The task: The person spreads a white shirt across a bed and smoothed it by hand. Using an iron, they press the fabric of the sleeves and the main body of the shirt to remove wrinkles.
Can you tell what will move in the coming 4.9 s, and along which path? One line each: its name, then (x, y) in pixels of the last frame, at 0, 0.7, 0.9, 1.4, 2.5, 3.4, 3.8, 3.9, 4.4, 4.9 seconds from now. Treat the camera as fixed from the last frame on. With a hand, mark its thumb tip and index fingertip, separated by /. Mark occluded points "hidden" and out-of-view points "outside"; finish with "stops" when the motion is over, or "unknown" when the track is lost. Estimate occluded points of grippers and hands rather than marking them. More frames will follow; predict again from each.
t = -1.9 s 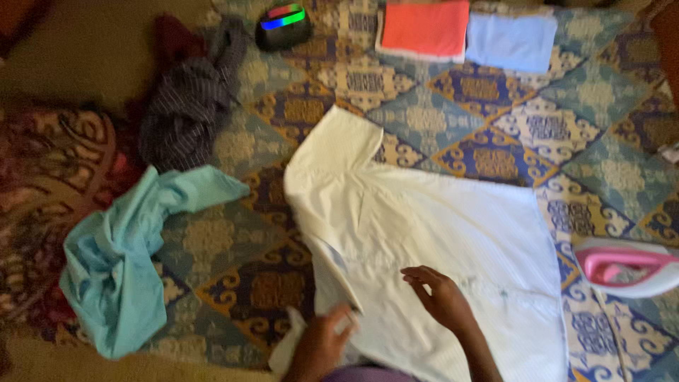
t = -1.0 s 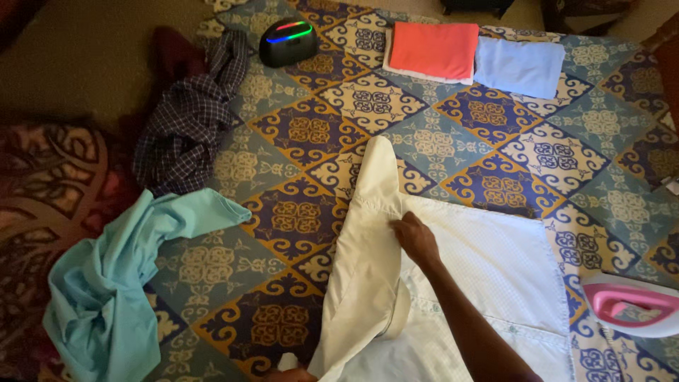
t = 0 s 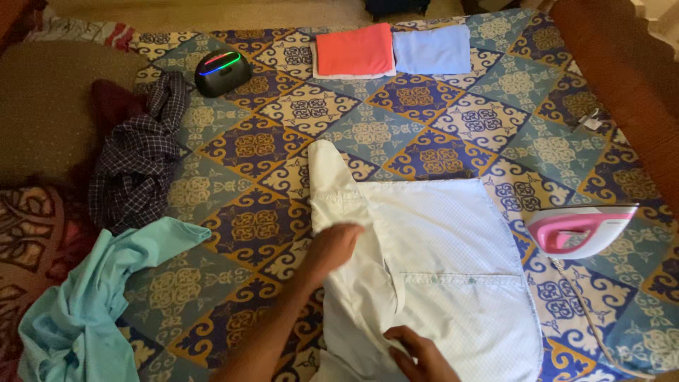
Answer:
white short-sleeved shirt: (424, 276) (428, 265) (425, 259) (455, 277) (349, 135) (363, 178) (365, 190) (366, 202) (355, 217) (366, 223)
left hand: (356, 234)/(360, 229) (337, 210)/(337, 204) (299, 193)/(291, 185) (236, 243)/(223, 234) (233, 71)/(211, 55) (345, 264)/(345, 268) (318, 249)/(319, 259) (304, 256)/(307, 264) (302, 319)/(297, 320) (326, 342)/(328, 339)
right hand: (393, 354)/(388, 335) (450, 339)/(449, 323) (512, 315)/(511, 297) (588, 269)/(591, 250) (429, 43)/(446, 16) (466, 270)/(472, 260) (465, 269)/(464, 261) (462, 285)/(459, 278) (482, 254)/(499, 244) (521, 250)/(528, 251)

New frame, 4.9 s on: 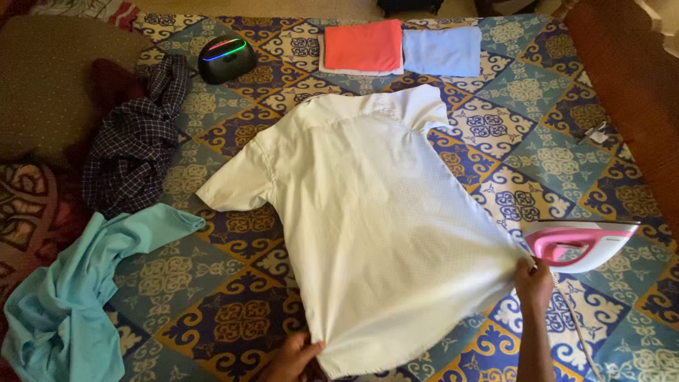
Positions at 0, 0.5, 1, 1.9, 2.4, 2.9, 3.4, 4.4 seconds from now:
left hand: (321, 342)/(323, 339) (326, 339)/(320, 349) (319, 340)/(316, 346) (315, 349)/(316, 346) (319, 345)/(319, 343) (317, 337)/(312, 349) (233, 242)/(229, 241) (232, 222)/(223, 222)
right hand: (521, 256)/(527, 257) (503, 277)/(520, 270) (507, 274)/(520, 266) (498, 286)/(519, 277) (494, 285)/(518, 278) (497, 289)/(521, 282) (494, 287)/(517, 280) (492, 286)/(513, 282)

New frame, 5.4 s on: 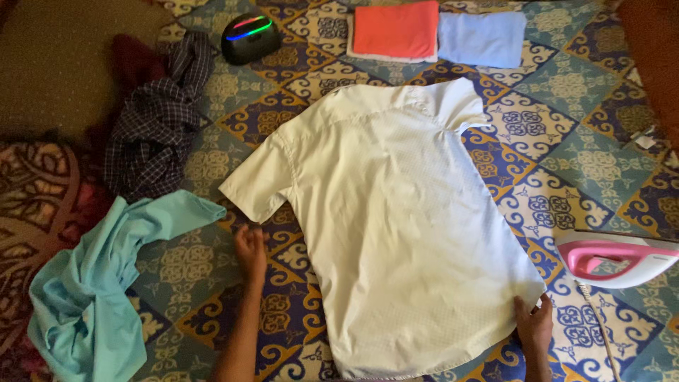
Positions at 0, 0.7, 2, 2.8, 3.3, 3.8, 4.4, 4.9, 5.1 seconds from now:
white short-sleeved shirt: (393, 223) (386, 220) (379, 212) (384, 213) (381, 210) (381, 210) (382, 209) (385, 206) (377, 206)
left hand: (259, 231)/(251, 224) (291, 265)/(284, 257) (292, 259)/(286, 255) (295, 257)/(288, 251) (294, 257)/(287, 252) (293, 258)/(287, 251) (293, 257)/(287, 250) (294, 256)/(288, 251) (315, 275)/(308, 263)
right hand: (516, 294)/(542, 289) (511, 292)/(535, 288) (510, 283)/(530, 279) (512, 278)/(537, 275) (512, 280)/(536, 277) (511, 283)/(533, 279) (511, 283)/(533, 280) (521, 279)/(540, 274) (519, 277)/(536, 269)

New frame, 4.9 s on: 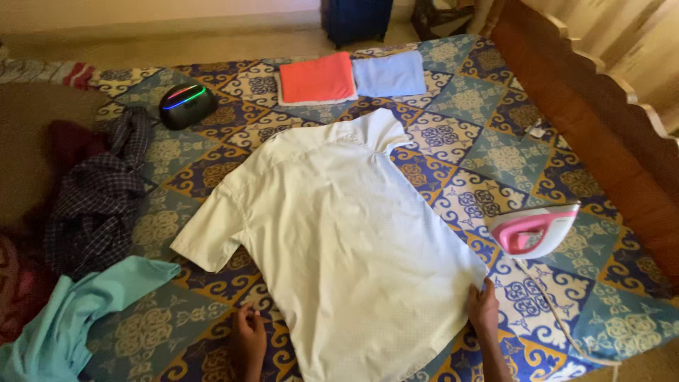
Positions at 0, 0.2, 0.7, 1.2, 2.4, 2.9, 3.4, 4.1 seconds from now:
white short-sleeved shirt: (339, 242) (332, 244) (341, 236) (349, 234) (347, 238) (342, 256) (351, 259) (352, 257)
left hand: (257, 312)/(250, 308) (281, 326)/(272, 316) outside/(340, 377) (304, 374)/(306, 366) outside (326, 378)/(324, 373) (307, 366)/(294, 347) (215, 281)/(218, 284)
right hand: (472, 282)/(486, 274) (470, 281)/(482, 270) (473, 287)/(484, 279) (482, 292)/(494, 282) (451, 336)/(479, 316) (463, 335)/(484, 316) (483, 321)/(503, 312) (493, 315)/(506, 310)

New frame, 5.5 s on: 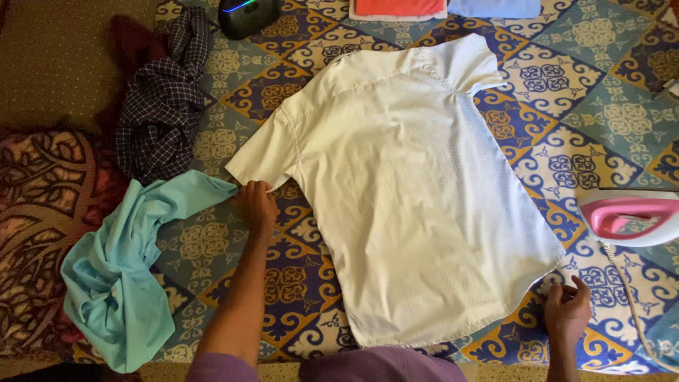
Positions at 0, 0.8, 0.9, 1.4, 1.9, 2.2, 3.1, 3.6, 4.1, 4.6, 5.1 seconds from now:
white short-sleeved shirt: (403, 191) (391, 187) (387, 180) (393, 180) (392, 183) (391, 182) (388, 183) (391, 179) (394, 179) stops
left hand: (269, 193)/(267, 188) (324, 268)/(314, 252) (332, 277)/(323, 261) (345, 287)/(340, 274) (345, 287)/(340, 275) (345, 288)/(341, 275) (345, 289)/(339, 277) (344, 289)/(338, 276) (344, 289)/(339, 277) (344, 288)/(339, 276) (354, 302)/(343, 280)
right hand: (556, 280)/(573, 279) (557, 280)/(575, 278) (561, 280)/(577, 278) (573, 278)/(580, 277) (550, 278)/(548, 283) (550, 277)/(549, 282) (553, 283)/(549, 284) (552, 284)/(549, 293) (551, 290)/(544, 291) (543, 294)/(544, 300) (541, 297)/(546, 299)

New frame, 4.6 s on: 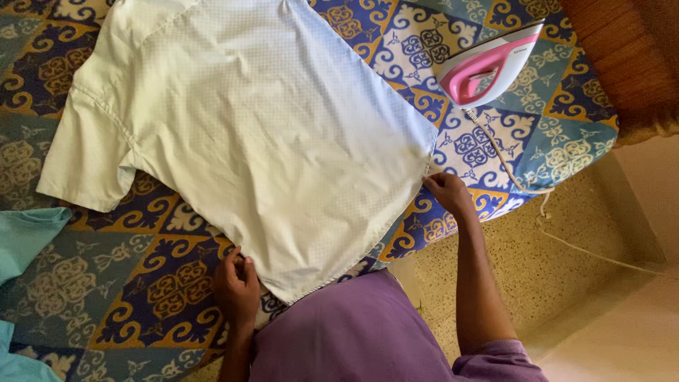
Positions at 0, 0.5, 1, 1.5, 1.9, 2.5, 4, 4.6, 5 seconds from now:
left hand: (248, 259)/(239, 248) (263, 267)/(244, 251) (268, 275)/(242, 258) (275, 278)/(243, 251) (288, 283)/(270, 244) (295, 283)/(293, 267) (117, 195)/(48, 196) (56, 188)/(16, 205) (11, 173)/outside
right hand: (425, 179)/(428, 183) (425, 182)/(430, 181) (434, 134)/(440, 128) (421, 119)/(426, 118) (432, 114)/(437, 112) (425, 130)/(433, 120) (418, 130)/(429, 122) (414, 127)/(426, 118) (408, 124)/(421, 115)

